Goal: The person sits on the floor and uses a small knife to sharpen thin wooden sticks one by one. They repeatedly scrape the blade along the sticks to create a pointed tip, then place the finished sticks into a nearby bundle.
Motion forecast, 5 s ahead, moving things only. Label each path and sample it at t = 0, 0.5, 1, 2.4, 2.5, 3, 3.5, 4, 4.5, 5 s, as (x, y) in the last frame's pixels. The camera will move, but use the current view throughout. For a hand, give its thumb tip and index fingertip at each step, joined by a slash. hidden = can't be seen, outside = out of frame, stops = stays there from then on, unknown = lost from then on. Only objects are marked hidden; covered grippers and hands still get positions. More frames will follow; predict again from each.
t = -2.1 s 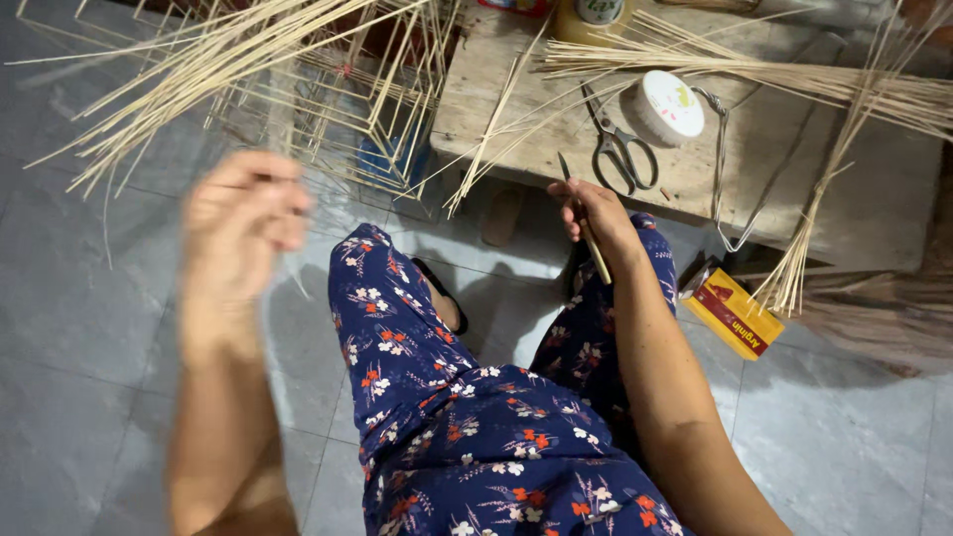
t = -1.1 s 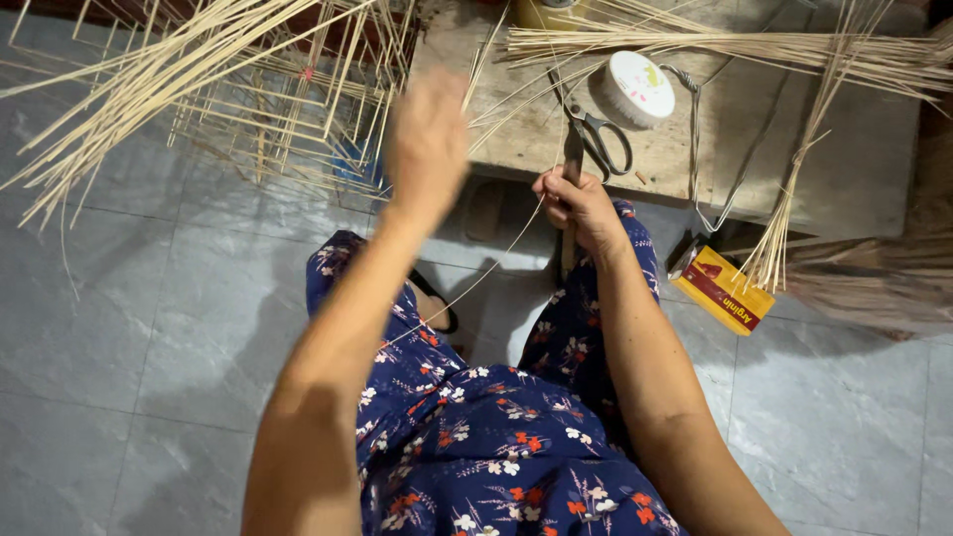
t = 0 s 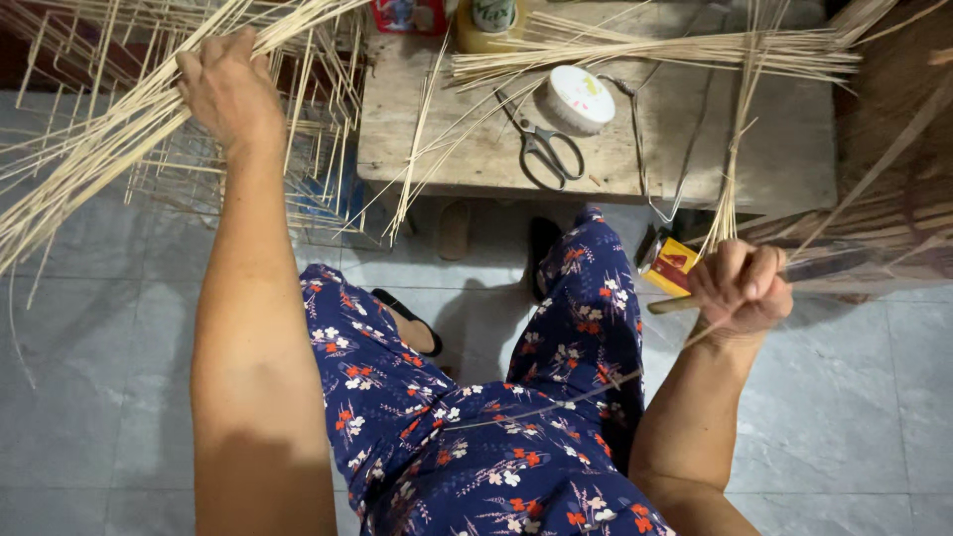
small knife: (737, 287) (621, 271) (635, 234) (569, 283) (562, 292) (537, 303) (568, 285) (605, 271) (605, 285) (600, 261)
thin wooden stick: (774, 272) (600, 214) (624, 211) (506, 282) (515, 286) (503, 297) (500, 315) (487, 331) (471, 320) (503, 291)
left hand: (262, 65)/(250, 29) (276, 63)/(239, 5) (417, 151)/(415, 125) (470, 323)/(481, 311) (468, 328)/(480, 318) (488, 312)/(494, 308) (463, 340)/(474, 333) (451, 353)/(459, 346) (446, 340)/(459, 335) (460, 324)/(470, 318)
right hand: (764, 275)/(745, 291) (589, 225)/(583, 227) (618, 211)/(607, 214) (557, 285)/(544, 245) (548, 291)/(539, 248) (522, 305)/(514, 277) (560, 287)/(553, 269) (607, 262)/(604, 248) (601, 276)/(586, 223) (585, 258)/(576, 216)

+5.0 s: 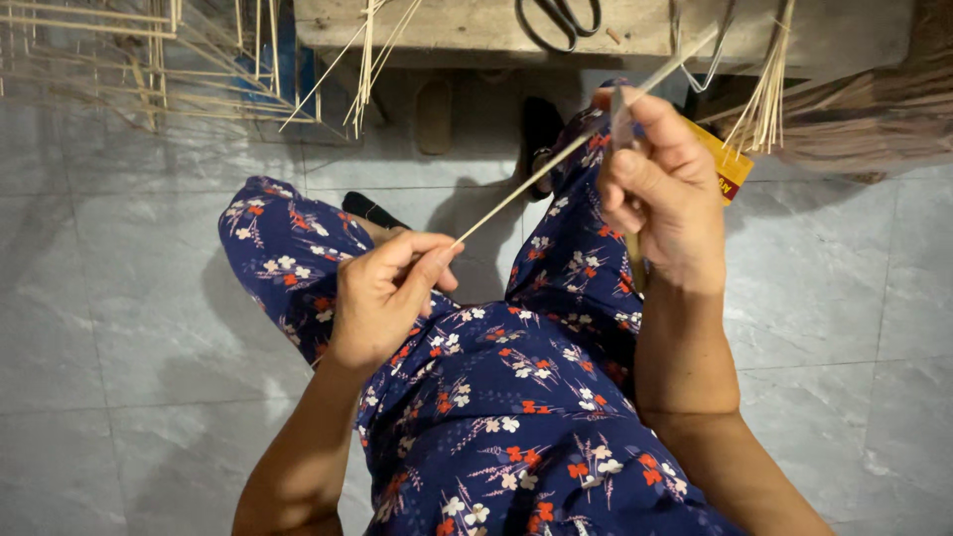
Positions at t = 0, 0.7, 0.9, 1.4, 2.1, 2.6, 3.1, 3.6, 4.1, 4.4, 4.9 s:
small knife: (625, 164) (580, 171) (551, 193) (528, 212) (507, 233) (542, 202) (509, 219) (531, 201) (535, 193) (539, 193) (553, 185)
left hand: (446, 249)/(458, 241) (480, 232)/(487, 227) (481, 222)/(489, 209) (477, 225)/(482, 223) (472, 221)/(477, 223) (481, 219)/(486, 212) (471, 218)/(472, 217) (476, 213)/(480, 204) (467, 218)/(469, 216) (474, 215)/(476, 207) (463, 199)/(462, 195)
right hand: (606, 160)/(596, 100) (563, 180)/(555, 141) (550, 195)/(541, 153) (518, 218)/(508, 188) (494, 245)/(479, 198) (541, 203)/(531, 157) (509, 226)/(499, 190) (532, 203)/(521, 162) (527, 203)/(519, 161) (535, 198)/(528, 155) (542, 196)/(530, 153)

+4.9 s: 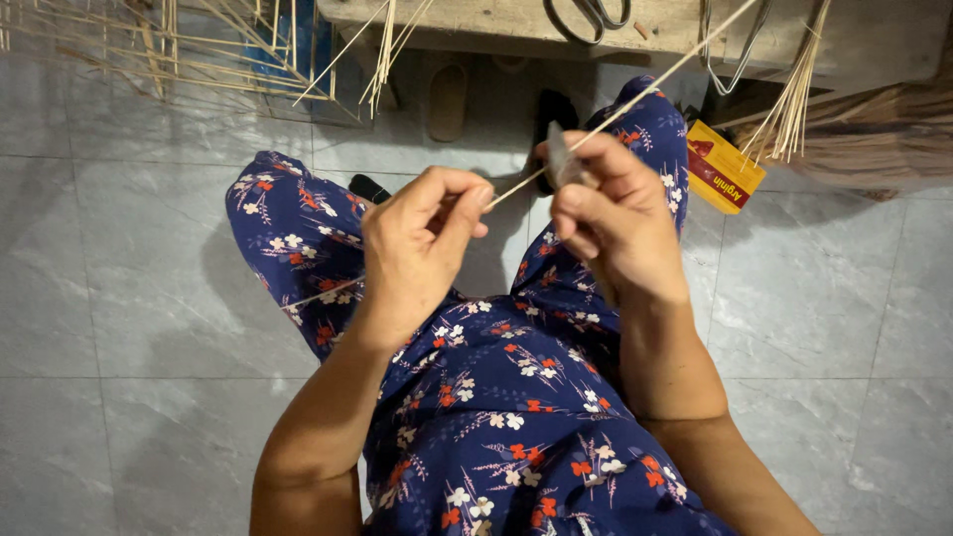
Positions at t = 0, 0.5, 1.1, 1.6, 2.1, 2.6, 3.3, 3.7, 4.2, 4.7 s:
small knife: (575, 182) (683, 158) (679, 159) (632, 159) (543, 200) (533, 197) (574, 176) (550, 179) (567, 160) (585, 166)
thin wooden stick: (521, 185) (564, 154) (573, 177) (543, 186) (507, 193) (495, 197) (516, 176) (498, 190) (495, 192) (510, 181)
left hand: (483, 189)/(481, 186) (338, 176)/(343, 184) (474, 225)/(487, 206) (463, 234)/(476, 226) (468, 220)/(478, 207) (463, 223)/(467, 216) (457, 219)/(463, 204) stops
right hand: (563, 192)/(553, 147) (691, 135)/(686, 108) (676, 142)/(670, 105) (621, 151)/(619, 122) (541, 199)/(532, 153) (523, 203)/(517, 170) (548, 185)/(542, 143) (534, 187)/(529, 154) (555, 165)/(551, 135) (557, 172)/(555, 133)

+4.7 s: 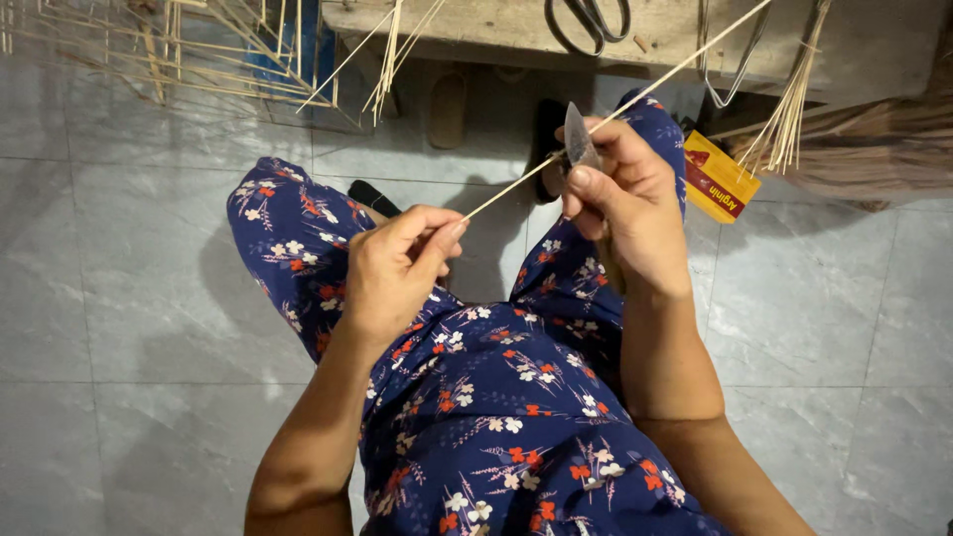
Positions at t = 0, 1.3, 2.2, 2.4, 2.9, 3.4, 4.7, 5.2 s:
small knife: (588, 170) (506, 220) (524, 198) (549, 168) (570, 166) (505, 211) (569, 159) (591, 151)
thin wooden stick: (514, 185) (476, 206) (478, 203) (482, 202) (484, 200) (486, 199) (481, 191) (479, 192)
left hand: (462, 221)/(465, 210) (462, 222)/(463, 219) (453, 227)/(456, 223) (449, 232)/(453, 231) (437, 242)/(440, 237) (478, 216)/(483, 207) (421, 246)/(434, 237) (409, 251)/(421, 240)
right hand: (560, 176)/(559, 137) (501, 215)/(490, 183) (517, 199)/(511, 166) (532, 177)/(524, 150) (550, 158)/(541, 136) (501, 217)/(492, 182) (554, 165)/(550, 131) (577, 141)/(569, 113)

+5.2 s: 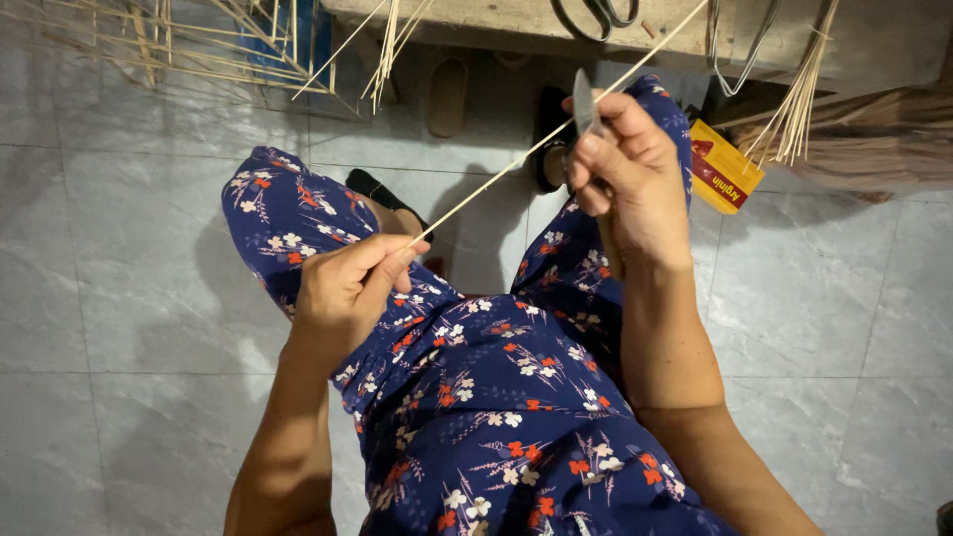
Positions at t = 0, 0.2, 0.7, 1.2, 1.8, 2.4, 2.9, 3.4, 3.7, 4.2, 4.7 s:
small knife: (593, 149) (583, 153) (556, 160) (535, 174) (592, 136) (552, 178) (554, 171) (709, 144) (687, 156) (513, 157) (517, 147)
thin wooden stick: (479, 191) (480, 194) (477, 201) (474, 200) (474, 192) (432, 191) (445, 189) (398, 187) (360, 185) (311, 154) (445, 123)
left hand: (409, 250)/(421, 239) (420, 252)/(430, 225) (454, 218)/(468, 202) (440, 228)/(454, 213) (420, 236)/(435, 222) (401, 232)/(415, 216) (409, 236)/(422, 220) (353, 245)/(369, 231) (325, 246)/(345, 234) (296, 225)/(318, 211) (434, 134)/(456, 122)
right hand: (578, 139)/(571, 110) (565, 148)/(558, 116) (540, 168)/(533, 136) (523, 182)/(515, 150) (583, 128)/(574, 100) (543, 182)/(541, 107) (546, 132)/(557, 66) (797, 67)/(808, 24) (730, 77)/(733, 52) (505, 165)/(497, 121) (510, 158)/(503, 122)

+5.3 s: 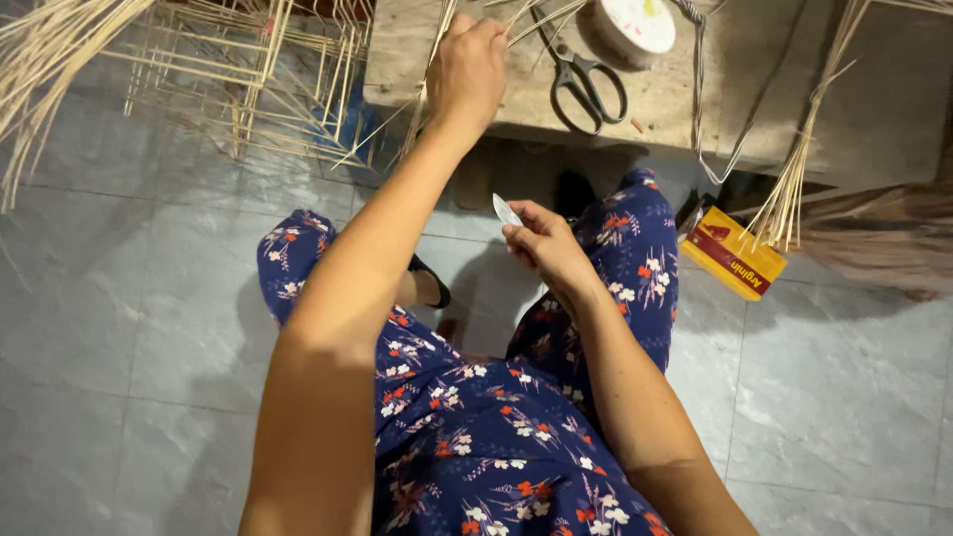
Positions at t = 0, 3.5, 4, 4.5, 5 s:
small knife: (514, 223) (516, 219) (518, 216) (527, 203) (536, 199)
right hand: (504, 230)/(495, 209) (508, 223)/(503, 206) (510, 220)/(503, 202) (520, 212)/(520, 179) (530, 212)/(525, 176)

